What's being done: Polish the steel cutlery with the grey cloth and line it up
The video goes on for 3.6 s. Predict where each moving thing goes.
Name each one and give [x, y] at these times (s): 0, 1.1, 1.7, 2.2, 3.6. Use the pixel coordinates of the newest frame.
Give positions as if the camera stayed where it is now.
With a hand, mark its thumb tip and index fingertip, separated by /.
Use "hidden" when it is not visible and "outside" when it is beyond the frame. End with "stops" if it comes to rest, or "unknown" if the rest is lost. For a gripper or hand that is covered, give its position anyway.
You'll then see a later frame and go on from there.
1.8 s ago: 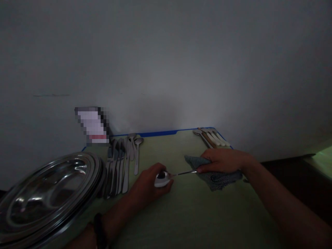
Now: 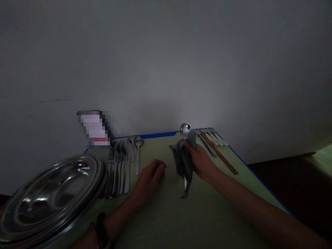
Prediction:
grey cloth: [183, 163] [191, 151] [190, 146] [189, 150] [175, 163]
steel spoon: [185, 137] [179, 162] [181, 160] [182, 162] [180, 146]
left hand: [164, 164]/[166, 169] [174, 179]/[177, 188] [174, 176]/[177, 188] [173, 177]/[172, 192] [168, 167]/[168, 179]
right hand: [184, 141]/[180, 150] [185, 140]/[190, 140] [188, 141]/[190, 129] [189, 138]/[189, 146] [179, 149]/[179, 159]

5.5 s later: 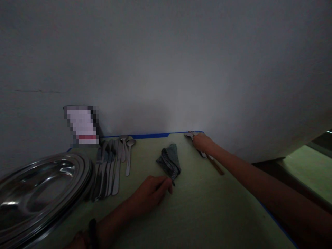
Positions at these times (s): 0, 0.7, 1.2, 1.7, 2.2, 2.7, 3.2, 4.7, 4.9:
grey cloth: [170, 161] [170, 161] [170, 161] [170, 161] [167, 163] [166, 161] [166, 160] [170, 150] [173, 150]
steel spoon: [129, 156] [129, 156] [129, 156] [129, 156] [129, 156] [131, 155] [139, 154] [150, 159] [152, 157]
left hand: [171, 180]/[171, 195] [171, 182]/[171, 196] [172, 183]/[172, 197] [172, 184]/[171, 197] [149, 167]/[152, 165] [153, 178]/[154, 166] [155, 177]/[155, 164] [147, 175]/[154, 162] [146, 173]/[154, 162]
right hand: [194, 141]/[194, 142] [192, 142]/[193, 140] [193, 141]/[193, 138] [193, 141]/[192, 140] [161, 158]/[165, 157] [166, 160]/[165, 157] [168, 154]/[168, 149] [181, 147]/[179, 147] [182, 146]/[181, 144]

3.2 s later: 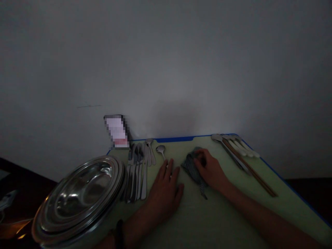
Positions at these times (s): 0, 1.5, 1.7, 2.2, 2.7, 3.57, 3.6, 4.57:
grey cloth: [193, 167] [198, 156] [200, 155] [204, 149] [192, 160] [194, 162] [195, 160] hidden
steel spoon: [164, 158] [176, 162] [178, 161] [179, 160] hidden hidden hidden [187, 160]
left hand: [182, 185]/[181, 169] [173, 180]/[179, 167] [172, 178]/[179, 166] [171, 171]/[174, 158] [180, 172]/[185, 168] [185, 176]/[183, 176] [185, 176]/[183, 175] [181, 172]/[178, 170]
right hand: [195, 159]/[195, 154] [211, 153]/[208, 152] [212, 151]/[210, 149] [217, 144]/[215, 140] [203, 153]/[201, 150] [195, 161]/[193, 157] [196, 161]/[194, 156] unknown

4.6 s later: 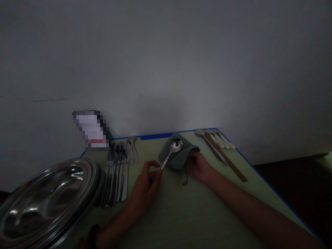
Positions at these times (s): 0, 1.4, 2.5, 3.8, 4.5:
grey cloth: hidden [175, 162] [181, 156] [178, 159] [179, 161]
steel spoon: [168, 157] [168, 174] [177, 174] [177, 180] [175, 175]
left hand: [162, 170]/[160, 168] [168, 180]/[170, 178] [176, 197]/[173, 206] [179, 204]/[171, 209] [171, 198]/[174, 200]

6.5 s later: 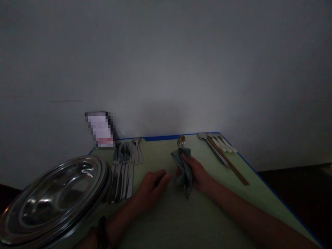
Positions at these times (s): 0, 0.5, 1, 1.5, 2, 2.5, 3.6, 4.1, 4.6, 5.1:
grey cloth: [183, 169] [184, 185] [181, 184] [181, 183] [180, 168] [167, 145] [183, 166] [196, 156] [187, 158] [196, 151]
steel spoon: [182, 149] [167, 170] [160, 167] [161, 167] [156, 152] [147, 136] [151, 154] [164, 141] [158, 149] [163, 141]
left hand: [170, 175]/[165, 188] [163, 169]/[164, 154] [148, 164]/[150, 152] [153, 163]/[149, 148] [145, 144]/[147, 135] [141, 135]/[143, 127] [149, 151]/[139, 151] [148, 154]/[150, 118] [167, 155]/[162, 149] [151, 133]/[147, 154]
right hand: [180, 154]/[178, 160] [175, 177]/[171, 179] [174, 176]/[171, 181] [173, 174]/[171, 178] [167, 158]/[168, 164] [156, 137]/[160, 143] [170, 163]/[171, 160] [182, 146]/[182, 153] [171, 154]/[171, 158] [183, 144]/[188, 150]

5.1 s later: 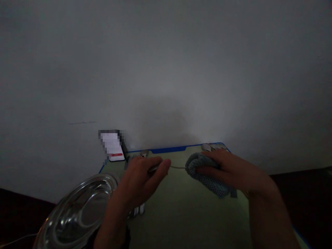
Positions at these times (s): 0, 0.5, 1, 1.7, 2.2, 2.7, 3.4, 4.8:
grey cloth: [207, 176] [194, 180] [197, 185] [205, 182] [206, 182] [206, 183] [205, 183] [211, 180]
steel spoon: [177, 167] [170, 171] [172, 172] [175, 171] [176, 169] [176, 170] [177, 171] [186, 169]
left hand: [169, 162]/[164, 179] [170, 164]/[160, 181] [166, 167]/[161, 175] [167, 174]/[171, 171] [166, 170]/[172, 168] [165, 171]/[172, 169] [172, 173]/[178, 170] [171, 179]/[174, 154]
right hand: [196, 171]/[199, 174] [181, 176]/[184, 180] [187, 181]/[187, 182] [194, 179]/[195, 177] [196, 179]/[197, 175] [196, 181]/[196, 176] [194, 181]/[195, 176] [202, 178]/[199, 176]

